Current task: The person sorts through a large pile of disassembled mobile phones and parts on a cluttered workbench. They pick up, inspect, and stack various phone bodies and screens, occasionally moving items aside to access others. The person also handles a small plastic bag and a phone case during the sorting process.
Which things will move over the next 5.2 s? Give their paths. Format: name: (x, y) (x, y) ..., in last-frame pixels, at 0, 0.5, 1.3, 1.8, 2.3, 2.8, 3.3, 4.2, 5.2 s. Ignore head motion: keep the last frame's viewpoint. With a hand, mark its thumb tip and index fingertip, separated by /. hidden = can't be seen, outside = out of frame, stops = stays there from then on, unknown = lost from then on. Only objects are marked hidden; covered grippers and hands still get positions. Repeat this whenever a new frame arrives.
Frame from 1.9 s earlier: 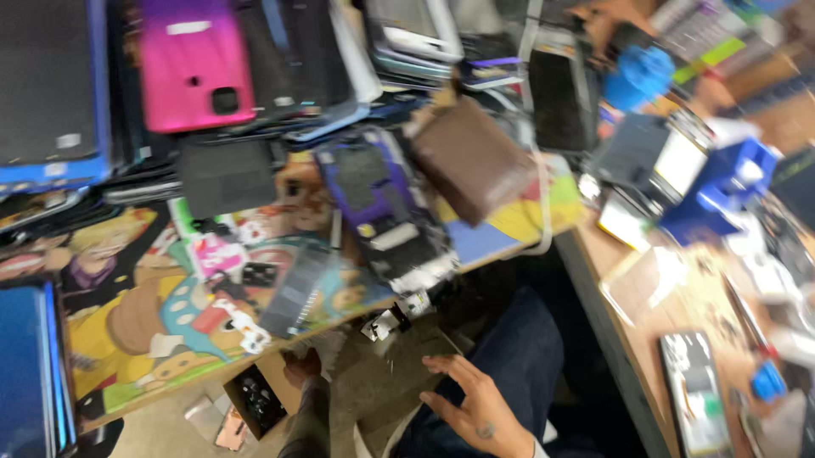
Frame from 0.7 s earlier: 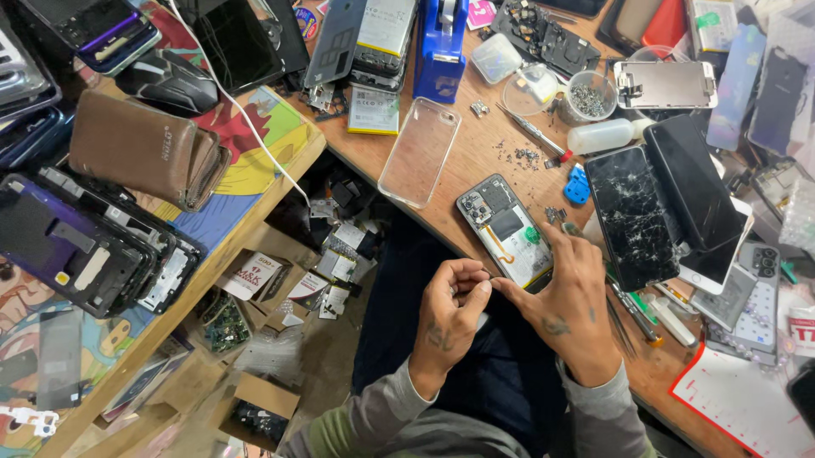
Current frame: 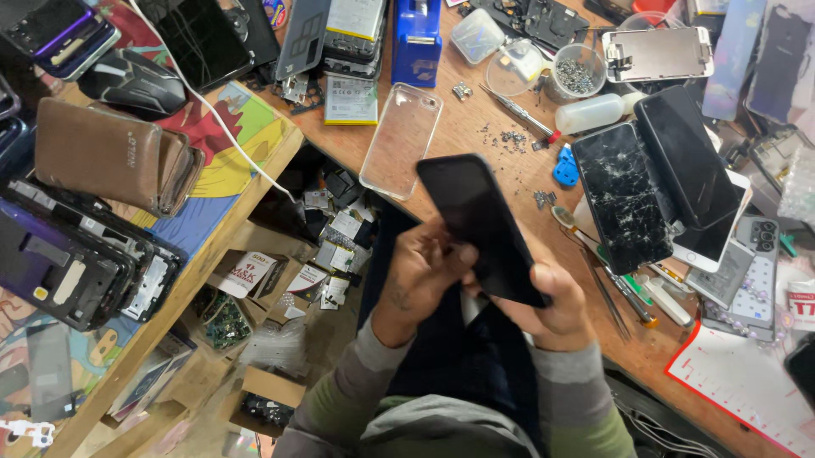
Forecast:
black smartphone with exposed back: (481, 229) (417, 168) (362, 142) (352, 147) (345, 145) (337, 146) (327, 148) (333, 160) (402, 178)
left hand: (479, 248)/(484, 219) (416, 176)/(414, 199) (378, 165)/(391, 145) (367, 160)/(376, 134) (368, 157)/(359, 122) (355, 155)/(354, 130) (347, 152)/(350, 119) (343, 167)/(331, 130) (396, 182)/(409, 155)
right hand: (545, 267)/(480, 230) (465, 222)/(448, 203) (418, 211)/(427, 164) (422, 238)/(445, 173) (446, 179)/(422, 193) (395, 233)/(426, 162) (396, 282)/(400, 217) (414, 213)/(409, 209) (448, 232)/(460, 202)

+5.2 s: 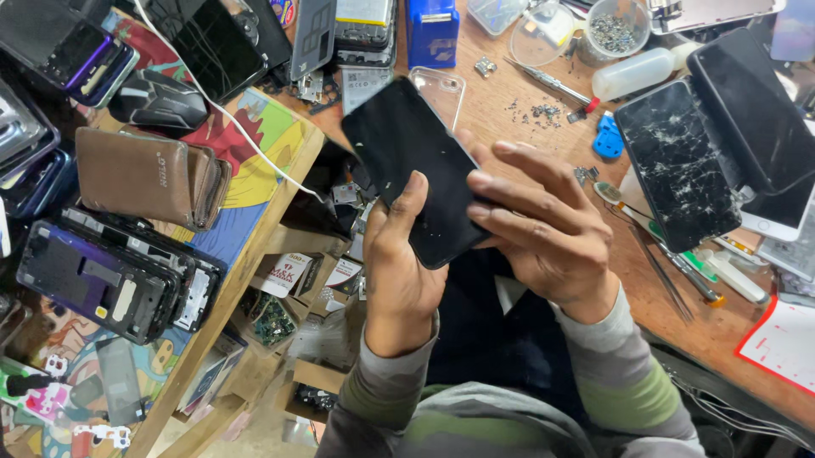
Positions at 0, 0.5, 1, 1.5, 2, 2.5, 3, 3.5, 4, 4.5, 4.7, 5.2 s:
black smartphone with exposed back: (418, 172) (542, 170) (540, 202) (535, 203) (539, 201) (530, 181) (471, 154) (382, 117) (375, 119) (344, 117) (354, 133) (352, 119)
left hand: (412, 176)/(425, 142) (467, 201)/(484, 221) (550, 211)/(535, 184) (540, 211)/(530, 189) (523, 214)/(527, 190) (465, 225)/(487, 186) (475, 169)/(490, 144) (448, 172)/(434, 96) (435, 148)/(418, 85) (402, 117)/(384, 71) (417, 134)/(393, 80) (405, 123)/(389, 69)
right hand: (470, 232)/(481, 199) (578, 175)/(594, 158) (550, 203)/(564, 184) (539, 216)/(550, 191) (545, 218)/(552, 187) (545, 212)/(560, 198) (509, 216)/(514, 210) (519, 166)/(503, 157) (466, 207)/(504, 128) (458, 253)/(454, 178) (468, 221)/(481, 130) (500, 218)/(474, 206)

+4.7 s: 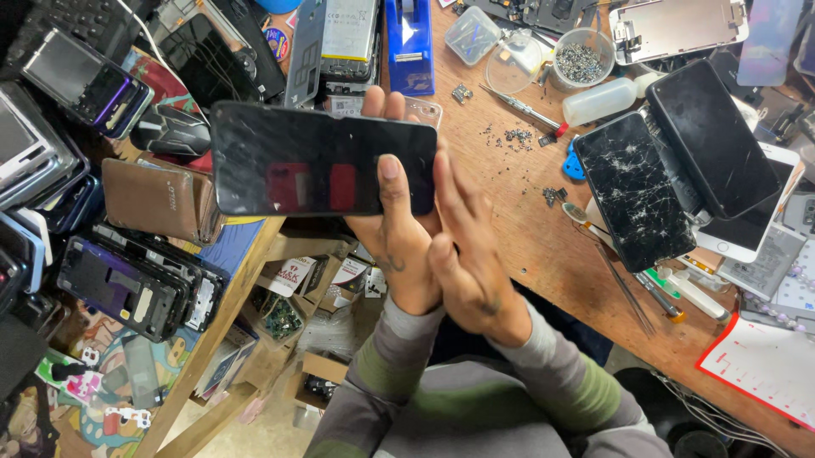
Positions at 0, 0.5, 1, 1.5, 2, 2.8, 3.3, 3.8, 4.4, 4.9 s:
black smartphone with exposed back: (325, 162) (324, 148) (325, 148) (342, 159) (358, 164) (358, 162) (338, 154) (329, 152) (341, 162) (336, 157)
left hand: (383, 160)/(361, 110) (373, 150)/(357, 100) (368, 149)/(355, 100) (380, 166)/(370, 109) (397, 171)/(383, 115) (397, 171)/(383, 116) (383, 159)/(375, 112) (374, 158)/(357, 109) (385, 175)/(372, 121) (376, 172)/(360, 118)
right hand: (435, 240)/(446, 153) (467, 235)/(445, 224) (417, 205)/(421, 174) (433, 211)/(448, 153) (488, 143)/(466, 159) (488, 131)/(474, 159) (435, 189)/(430, 149) (440, 225)/(433, 193) (461, 166)/(452, 157) (444, 178)/(440, 156)

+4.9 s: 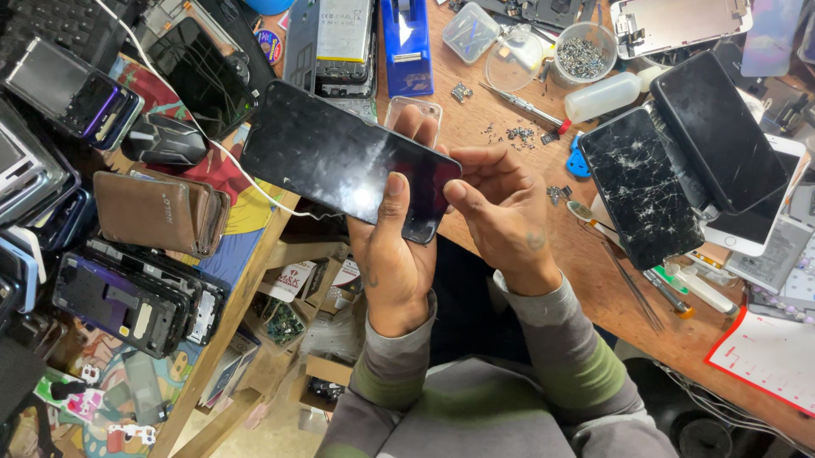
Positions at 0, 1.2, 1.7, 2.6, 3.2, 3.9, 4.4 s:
black smartphone with exposed back: (352, 162) (306, 168) (306, 164) (328, 168) (361, 179) (364, 195) (310, 188)
left hand: (396, 176)/(376, 122) (350, 179)/(335, 139) (360, 188)/(350, 139) (377, 205)/(372, 148) (391, 201)/(376, 143) (394, 214)/(389, 162) (343, 203)/(342, 164)
right hand: (460, 181)/(455, 159) (417, 76)/(418, 84) (429, 206)/(433, 208) (437, 219)/(429, 203) (452, 220)/(451, 196) (428, 191)/(449, 178) (416, 44)/(419, 65)

